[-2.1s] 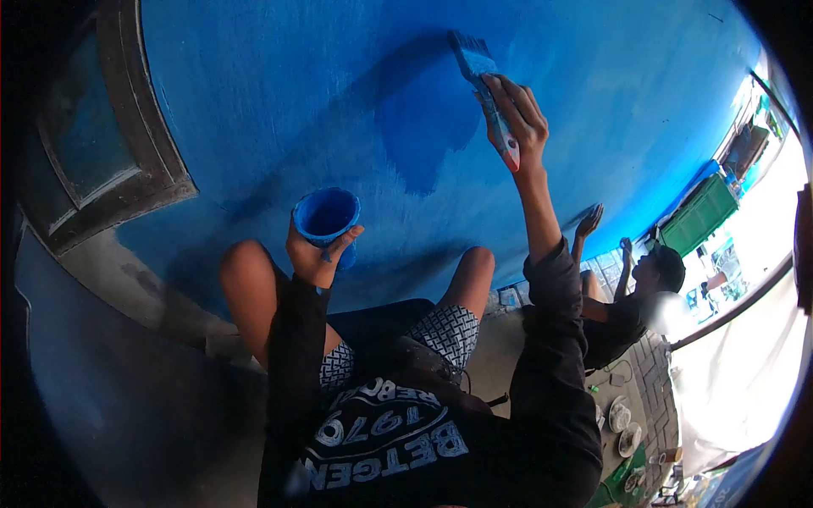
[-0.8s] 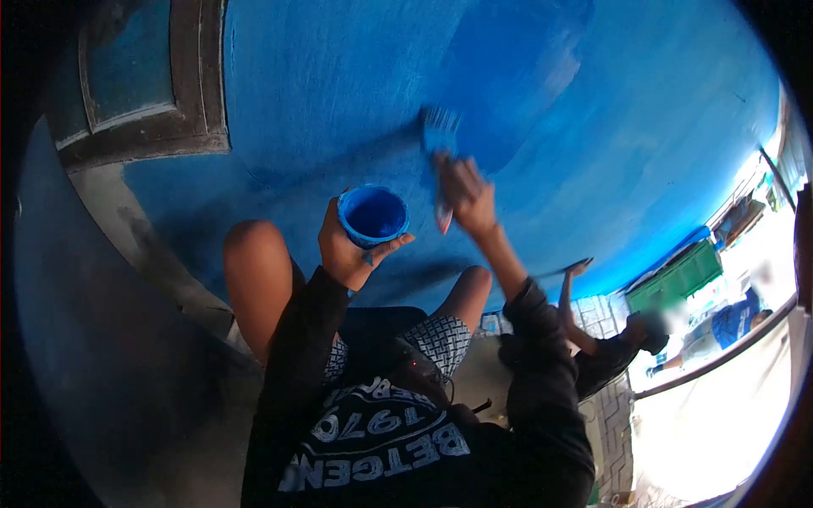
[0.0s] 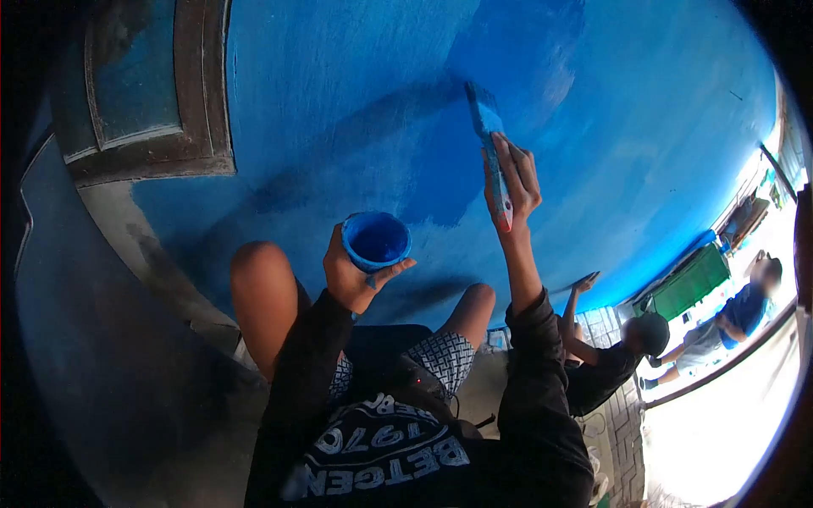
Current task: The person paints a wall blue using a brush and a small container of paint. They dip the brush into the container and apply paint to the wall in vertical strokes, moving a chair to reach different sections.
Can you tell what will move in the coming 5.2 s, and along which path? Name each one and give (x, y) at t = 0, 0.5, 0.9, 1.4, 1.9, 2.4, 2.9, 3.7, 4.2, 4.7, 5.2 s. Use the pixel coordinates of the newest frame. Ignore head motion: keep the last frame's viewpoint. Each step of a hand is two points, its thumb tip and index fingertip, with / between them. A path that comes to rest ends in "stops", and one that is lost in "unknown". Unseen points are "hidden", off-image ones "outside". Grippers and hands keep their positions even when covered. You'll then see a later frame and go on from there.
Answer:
paintbrush with red-tipped handle: (490, 146) (408, 273) (475, 191) (417, 272) (537, 91) (439, 186) (447, 253) (427, 264) (448, 270) (435, 261) (443, 234)
small blue paint cup: (376, 241) (369, 240) (373, 240) (371, 241) (369, 241) (372, 240) (370, 238) (400, 269) (398, 265) (393, 263) (383, 255)
left hand: (406, 268)/(375, 225) (402, 261)/(362, 220) (403, 267)/(371, 225) (395, 262)/(364, 223) (399, 265)/(364, 225) (401, 264)/(362, 224) (401, 266)/(364, 224) (405, 298)/(405, 238) (405, 294)/(395, 235) (408, 290)/(389, 238) (405, 276)/(376, 241)
right hand: (480, 160)/(487, 144) (415, 288)/(402, 271) (467, 192)/(470, 179) (424, 285)/(417, 264) (522, 99)/(526, 78) (445, 209)/(430, 185) (449, 272)/(454, 253) (413, 271)/(419, 259) (443, 269)/(447, 263) (446, 253)/(444, 267) (466, 231)/(453, 230)

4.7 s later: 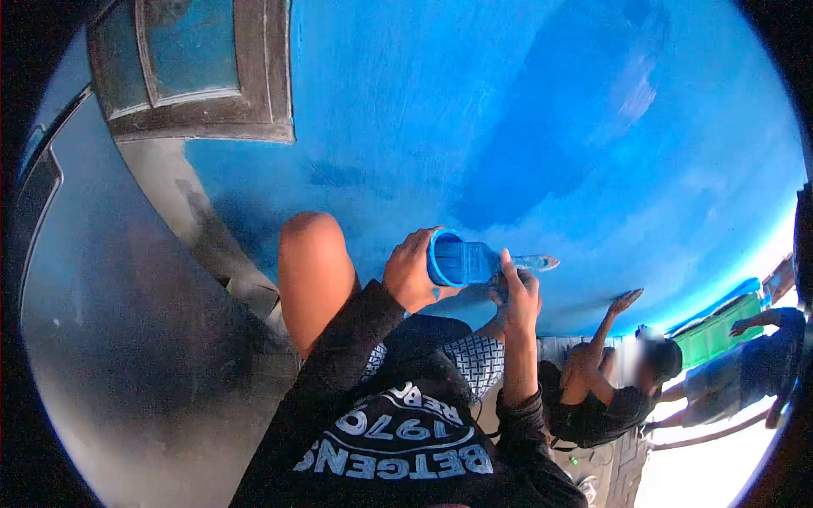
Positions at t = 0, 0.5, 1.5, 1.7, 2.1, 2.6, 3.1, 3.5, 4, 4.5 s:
paintbrush with red-tipped handle: (490, 263) (503, 236) (478, 151) (470, 198) (601, 11) (526, 150) (504, 168) (481, 211) (482, 122) (484, 186)
small blue paint cup: (447, 258) (438, 248) (402, 247) (402, 249) (398, 252) (400, 254) (398, 252) (405, 258) (405, 258) (415, 264)
left hand: (457, 288)/(447, 231) (457, 274)/(433, 233) (426, 262)/(396, 236) (425, 264)/(395, 237) (422, 266)/(394, 240) (423, 270)/(395, 243) (422, 268)/(393, 243) (429, 271)/(400, 248) (430, 271)/(400, 242) (433, 281)/(409, 252)
right hand: (503, 256)/(498, 271) (527, 237)/(514, 233) (495, 171)/(476, 144) (480, 207)/(467, 178) (584, 17)/outside (529, 157)/(530, 136) (507, 190)/(500, 167) (484, 216)/(480, 189) (491, 143)/(474, 106) (489, 206)/(480, 174)

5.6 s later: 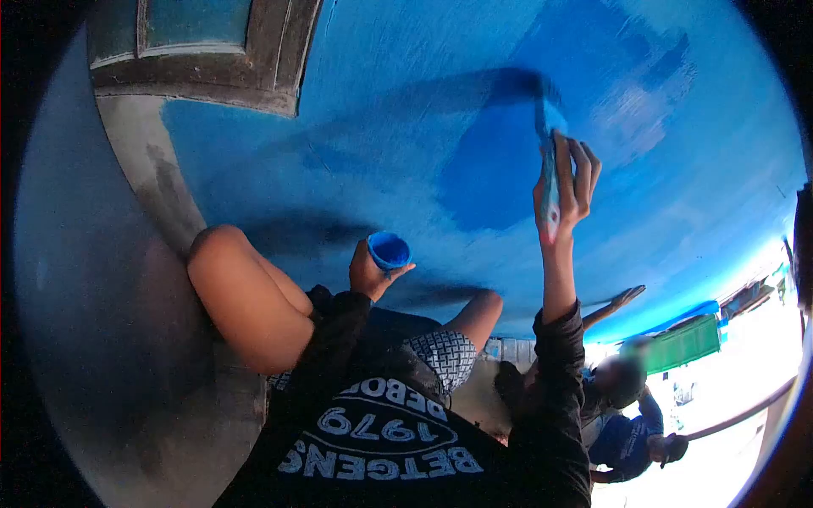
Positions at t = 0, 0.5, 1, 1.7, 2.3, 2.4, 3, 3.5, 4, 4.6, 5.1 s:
paintbrush with red-tipped handle: (550, 152) (445, 250) (500, 170) (490, 281) (477, 286) (476, 289) (413, 274) (439, 284) (435, 278) (426, 283) (447, 259)
small blue paint cup: (387, 251) (383, 251) (385, 250) (409, 260) (410, 266) (412, 270) (404, 266) (402, 269) (397, 263) (393, 259) (386, 250)
left hand: (410, 267)/(381, 239) (407, 266)/(377, 240) (409, 264)/(380, 240) (422, 288)/(407, 236) (421, 301)/(417, 243) (419, 300)/(417, 244) (408, 293)/(417, 239) (399, 287)/(415, 243) (396, 281)/(409, 237) (390, 281)/(399, 233) (400, 277)/(382, 227)
right hand: (540, 160)/(547, 142) (453, 264)/(448, 238) (501, 193)/(502, 165) (501, 285)/(492, 303) (474, 292)/(477, 293) (468, 290)/(476, 288) (404, 280)/(414, 266) (426, 282)/(434, 271) (420, 276)/(427, 266) (430, 277)/(427, 281) (463, 261)/(451, 259)

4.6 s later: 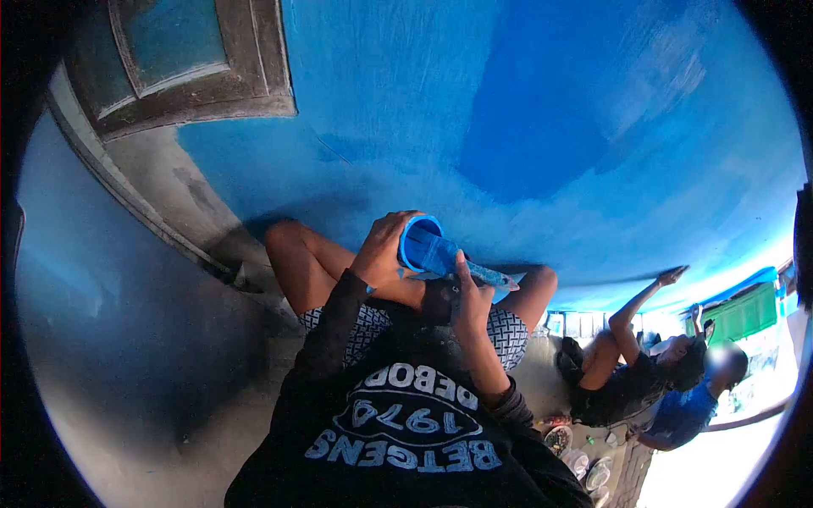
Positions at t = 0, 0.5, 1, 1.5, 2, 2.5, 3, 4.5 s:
paintbrush with red-tipped handle: (460, 264) (478, 236) outside (429, 29) (466, 19) (433, 133) outside (508, 116)
small blue paint cup: (420, 243) (412, 233) (402, 233) (389, 225) (371, 218) (386, 220) (394, 226) (398, 245)
left hand: (420, 265)/(422, 214) (430, 260)/(406, 210) (421, 257)/(396, 215) (414, 245)/(386, 214) (395, 236)/(368, 206) (409, 243)/(380, 207) (415, 252)/(392, 212) (412, 269)/(394, 229)
right hand: (462, 257)/(461, 262) (496, 237)/(484, 236) outside (464, 38)/outside (451, 31)/(448, 19) (459, 146)/(427, 119) outside (506, 133)/(497, 95)

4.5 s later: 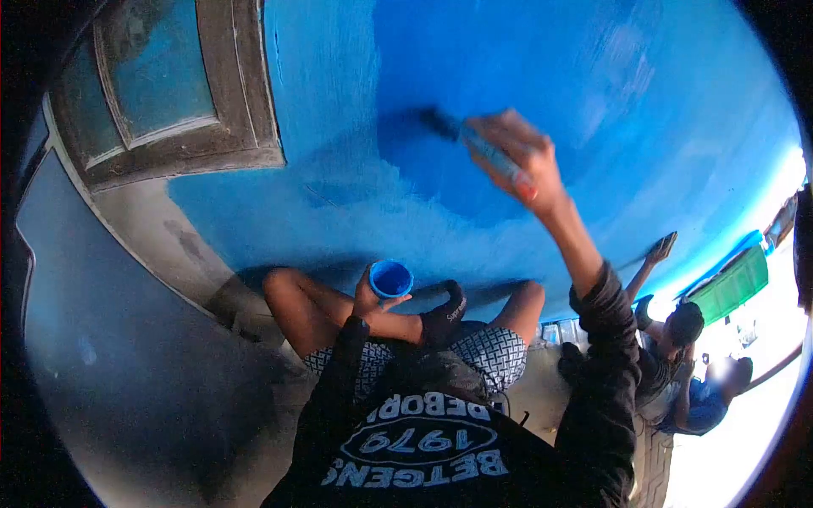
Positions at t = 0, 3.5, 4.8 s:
paintbrush with red-tipped handle: (480, 147) outside (410, 106)
right hand: (480, 163)/(469, 130) outside (429, 134)/(406, 98)

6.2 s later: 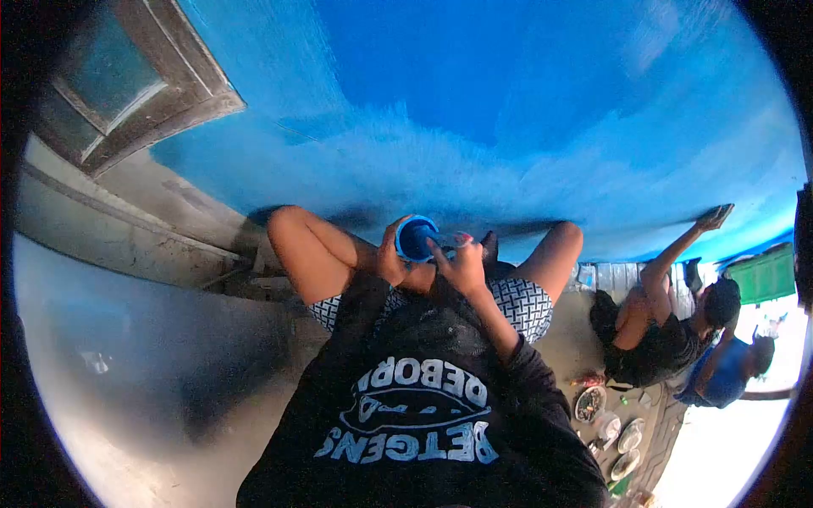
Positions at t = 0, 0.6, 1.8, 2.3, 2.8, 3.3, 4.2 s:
paintbrush with red-tipped handle: (442, 239) (451, 233) outside hidden (251, 107) hidden outside
right hand: (432, 245)/(443, 242) (445, 233)/(452, 241) outside unknown

